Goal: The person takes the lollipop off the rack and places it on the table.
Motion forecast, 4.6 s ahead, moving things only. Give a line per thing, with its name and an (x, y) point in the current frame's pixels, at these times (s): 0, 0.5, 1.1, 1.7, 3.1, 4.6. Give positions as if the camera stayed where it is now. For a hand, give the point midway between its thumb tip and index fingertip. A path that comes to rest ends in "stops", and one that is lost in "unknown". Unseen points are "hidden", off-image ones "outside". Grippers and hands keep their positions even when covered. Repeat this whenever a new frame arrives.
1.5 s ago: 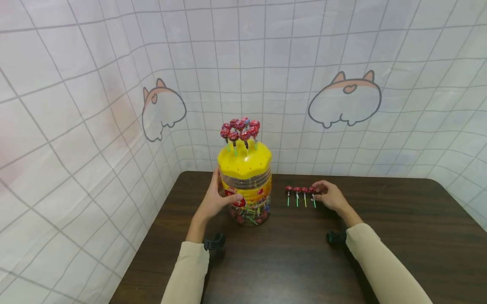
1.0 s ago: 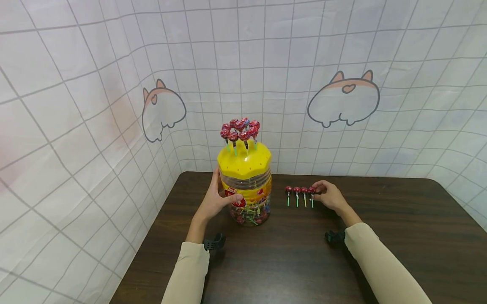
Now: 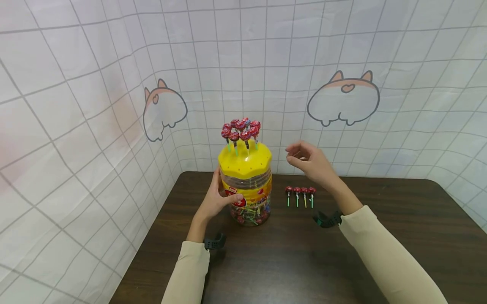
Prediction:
dark red lollipop with green stick: (254, 135) (254, 135) (254, 135) (256, 133) (280, 146) (313, 180)
right hand: (284, 155) (262, 135) (255, 134) (255, 130) (277, 144) (309, 175)

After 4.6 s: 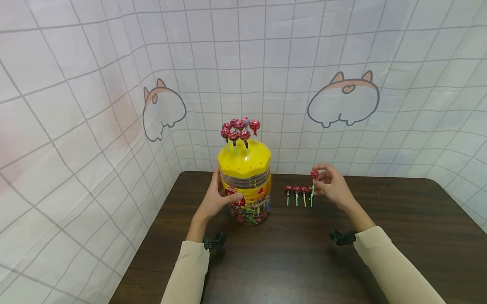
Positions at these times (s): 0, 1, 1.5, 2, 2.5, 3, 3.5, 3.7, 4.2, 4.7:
dark red lollipop with green stick: (314, 180) (318, 191) (318, 193) (319, 193) (319, 195) (317, 194) (318, 195) (318, 195) (318, 195) hidden
right hand: (309, 175) (314, 186) (314, 187) (314, 189) (315, 190) (314, 190) (316, 187) (315, 179) (287, 154) (258, 141)

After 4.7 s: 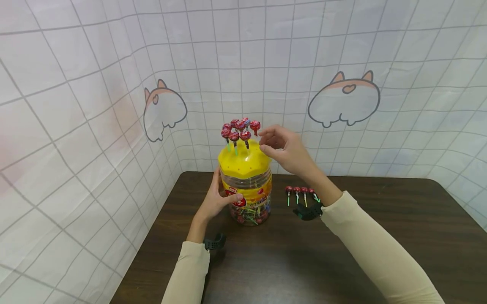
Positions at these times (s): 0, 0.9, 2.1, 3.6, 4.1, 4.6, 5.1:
dark red lollipop with yellow stick: (246, 140) (245, 140) (261, 142) (301, 181) (295, 191) (292, 197) (289, 205)
right hand: (259, 142) (247, 139) (260, 140) (298, 178) (292, 187) (289, 194) (287, 200)

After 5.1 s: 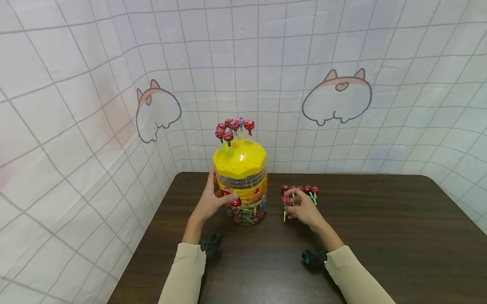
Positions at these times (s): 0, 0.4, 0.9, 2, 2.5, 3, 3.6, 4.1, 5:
right hand: (283, 199) (282, 201) (282, 202) (281, 204) (283, 201) (278, 178) (256, 134) (250, 129) (251, 123)

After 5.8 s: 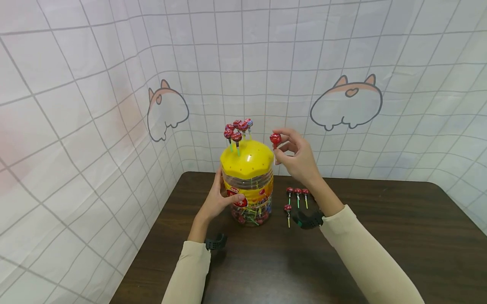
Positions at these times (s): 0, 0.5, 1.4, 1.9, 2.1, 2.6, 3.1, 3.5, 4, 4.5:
bright red lollipop with white stick: (275, 142) (285, 157) (298, 181) (299, 190) (300, 192) (299, 201) (297, 208) (298, 209) stops
right hand: (271, 142) (281, 156) (294, 179) (295, 188) (296, 190) (295, 198) (294, 204) (293, 205) stops

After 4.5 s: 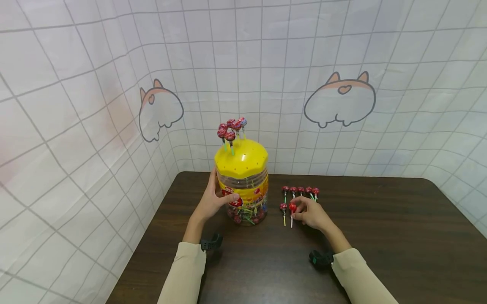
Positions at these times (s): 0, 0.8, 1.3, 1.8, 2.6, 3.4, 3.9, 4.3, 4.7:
dark red lollipop with yellow stick: (237, 127) (237, 127) (237, 127) (237, 127) (236, 128) (250, 128) (258, 141) (266, 152) (278, 165)
right hand: (289, 207) (290, 201) (278, 178) (251, 142) (237, 130) (248, 127) (256, 141) (263, 151) (273, 164)

